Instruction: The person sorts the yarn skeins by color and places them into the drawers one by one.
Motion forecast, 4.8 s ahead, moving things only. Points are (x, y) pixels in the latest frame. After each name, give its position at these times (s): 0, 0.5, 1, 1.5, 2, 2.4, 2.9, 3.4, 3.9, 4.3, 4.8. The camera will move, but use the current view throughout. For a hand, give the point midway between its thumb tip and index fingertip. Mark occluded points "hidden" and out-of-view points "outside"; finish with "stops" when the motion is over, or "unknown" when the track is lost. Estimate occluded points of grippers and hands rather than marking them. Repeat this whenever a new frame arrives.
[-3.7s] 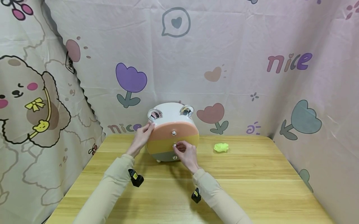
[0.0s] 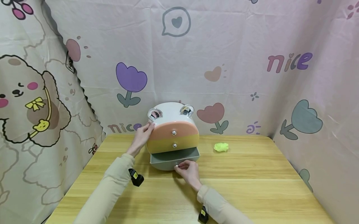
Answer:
right hand: (173, 170) (174, 174) (174, 177) (174, 178) (177, 177) (187, 174) (204, 163) (220, 151) (225, 148) stops

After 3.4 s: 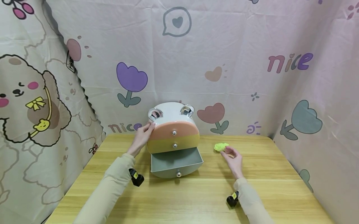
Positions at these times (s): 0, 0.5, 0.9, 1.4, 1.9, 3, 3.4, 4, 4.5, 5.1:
lime green yarn skein: (221, 147) (221, 147) (221, 147) (222, 147) (221, 147) (218, 148) (217, 148) (218, 148) (214, 141) (205, 143)
right hand: (221, 151) (225, 148) (224, 149) (224, 149) (223, 150) (218, 152) (218, 153) (219, 152) (215, 145) (207, 147)

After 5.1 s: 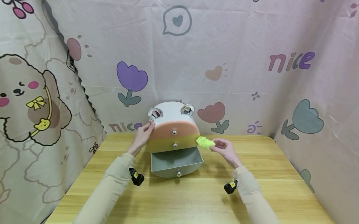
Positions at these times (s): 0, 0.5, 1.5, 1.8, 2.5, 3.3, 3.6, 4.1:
lime green yarn skein: (205, 143) (191, 150) (174, 153) stops
right hand: (207, 147) (193, 152) (190, 151) (190, 151) (191, 158) (186, 170) (184, 173) (180, 176)

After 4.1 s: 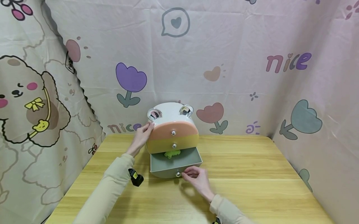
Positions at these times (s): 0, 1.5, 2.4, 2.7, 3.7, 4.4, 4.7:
gray-green plastic drawer: (176, 165) (176, 165) (175, 164) (175, 164) (174, 161) (174, 159) (173, 158)
right hand: (179, 176) (175, 177) (174, 176) (173, 175) (173, 169) (172, 165) (171, 164)

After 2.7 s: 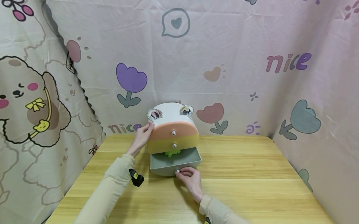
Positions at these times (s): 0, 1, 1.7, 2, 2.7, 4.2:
gray-green plastic drawer: (175, 164) (174, 161) (174, 159) (173, 158) (172, 157) (171, 155)
right hand: (173, 175) (173, 170) (172, 166) (171, 164) (171, 162) (170, 160)

